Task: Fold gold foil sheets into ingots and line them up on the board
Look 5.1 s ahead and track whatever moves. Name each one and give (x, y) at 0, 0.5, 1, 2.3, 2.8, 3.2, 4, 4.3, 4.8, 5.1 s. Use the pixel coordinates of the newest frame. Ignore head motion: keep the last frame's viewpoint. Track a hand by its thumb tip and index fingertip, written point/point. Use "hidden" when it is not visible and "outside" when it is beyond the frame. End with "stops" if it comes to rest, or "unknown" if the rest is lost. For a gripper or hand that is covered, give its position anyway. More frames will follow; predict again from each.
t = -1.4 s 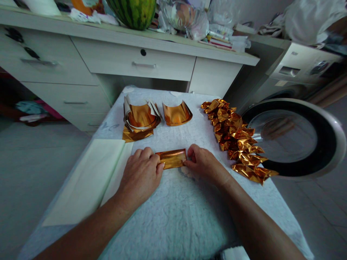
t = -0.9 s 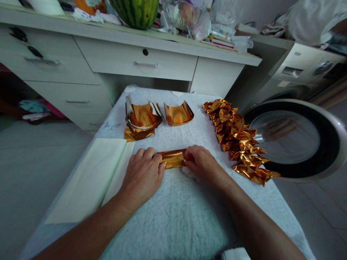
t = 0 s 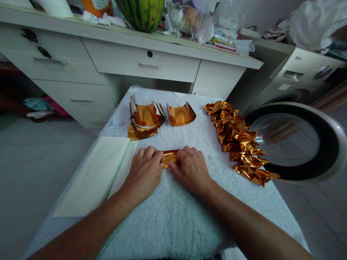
left hand: (160, 163)/(162, 165) (161, 165)/(162, 164) (160, 164)/(163, 165) (163, 172)/(170, 169) (157, 178)/(166, 172) (156, 179)/(165, 175) (164, 171)/(165, 174) (165, 170)/(166, 172) (165, 164)/(158, 142) (167, 158)/(166, 154)
right hand: (169, 163)/(178, 162) (169, 163)/(179, 159) (182, 162)/(190, 152) (179, 163)/(176, 165) (172, 164)/(178, 159) (185, 163)/(191, 153) (189, 161)/(189, 157) (188, 161)/(188, 155) (189, 157)/(192, 159) (189, 157)/(194, 156)

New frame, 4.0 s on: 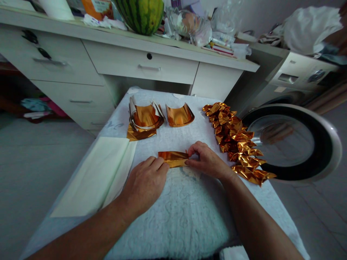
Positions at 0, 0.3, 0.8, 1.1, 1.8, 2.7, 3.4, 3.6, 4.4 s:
gold foil sheet with white backing: (173, 159) (174, 159) (173, 158) (173, 156) (172, 163) (174, 154) (165, 156) (165, 154) (173, 156)
left hand: (163, 171)/(164, 175) (164, 171)/(165, 173) (164, 164)/(157, 143) (166, 158)/(165, 155) (164, 152)/(165, 152) (156, 151)/(151, 139) (174, 163)/(172, 159) (168, 157)/(170, 156) (163, 153)/(166, 153)
right hand: (188, 161)/(188, 157) (187, 161)/(187, 156) (188, 158)/(191, 160) (188, 157)/(192, 156) (181, 159)/(178, 156) (187, 150)/(190, 151) (179, 161)/(171, 152) (177, 170)/(167, 154) (185, 151)/(187, 152)

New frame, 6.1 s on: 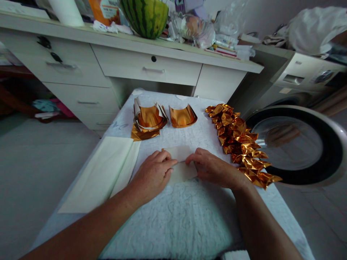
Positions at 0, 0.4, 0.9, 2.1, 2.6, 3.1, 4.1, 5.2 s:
gold foil sheet with white backing: (179, 164) (179, 164) (179, 164) (178, 159) (175, 158) stops
left hand: (170, 169)/(180, 164) (171, 170)/(179, 164) (170, 170)/(177, 165) (168, 162)/(171, 150) (167, 162)/(161, 151) (167, 162)/(163, 156) (166, 159)/(162, 154) (165, 158)/(162, 153)
right hand: (200, 172)/(186, 167) (189, 174)/(185, 175) (190, 171)/(188, 175) (189, 160)/(188, 162) stops

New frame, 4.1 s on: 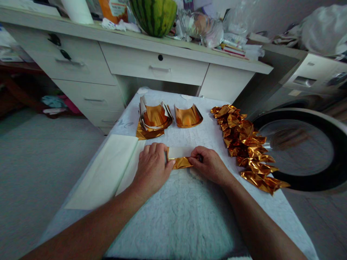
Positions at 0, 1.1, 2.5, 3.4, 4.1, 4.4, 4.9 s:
left hand: (170, 159)/(166, 154) (169, 158)/(166, 152) (170, 158)/(168, 156) (170, 158)/(168, 157) (177, 184)/(178, 169) (174, 190)/(175, 170) (172, 189)/(172, 171)
right hand: (191, 159)/(193, 162) (191, 159)/(193, 162) (184, 163)/(180, 165) (180, 164)/(177, 164) (179, 165)/(177, 162) (182, 164)/(177, 161) (174, 165)/(178, 159)

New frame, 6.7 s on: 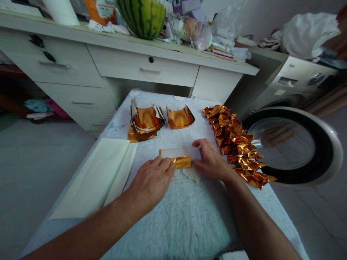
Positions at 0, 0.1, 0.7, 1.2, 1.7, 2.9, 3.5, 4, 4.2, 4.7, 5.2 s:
left hand: (169, 173)/(171, 170) (169, 174)/(171, 169) (165, 165)/(170, 165) (164, 157)/(169, 154) (163, 155)/(169, 150) (171, 166)/(171, 170) (170, 164)/(170, 168) (170, 164)/(170, 168) (169, 164)/(172, 165) (170, 164)/(177, 163) (171, 164)/(176, 163)
right hand: (195, 161)/(192, 147) (192, 164)/(188, 155) (187, 165)/(182, 163) (186, 157)/(185, 156) (189, 154)/(188, 154) (180, 165)/(181, 166) (180, 163)/(181, 166) (180, 163)/(182, 167) (180, 163)/(182, 166) (181, 163)/(182, 165) (176, 160)/(181, 154)

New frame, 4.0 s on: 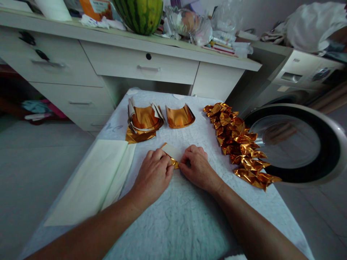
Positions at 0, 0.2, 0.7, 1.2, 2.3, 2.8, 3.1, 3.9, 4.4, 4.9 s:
left hand: (170, 165)/(170, 169) (169, 165)/(172, 166) (170, 165)/(178, 164) (171, 166)/(176, 164) (169, 167)/(177, 164) (167, 167)/(177, 165) (162, 164)/(173, 159) (162, 157)/(163, 141) (165, 157)/(159, 137) (162, 165)/(171, 149)
right hand: (181, 164)/(182, 167) (180, 164)/(183, 167) (181, 164)/(182, 166) (176, 161)/(181, 155) (186, 165)/(185, 139) (178, 164)/(186, 138) (178, 165)/(184, 139) (182, 164)/(185, 139) (183, 157)/(189, 138) (187, 151)/(196, 148)

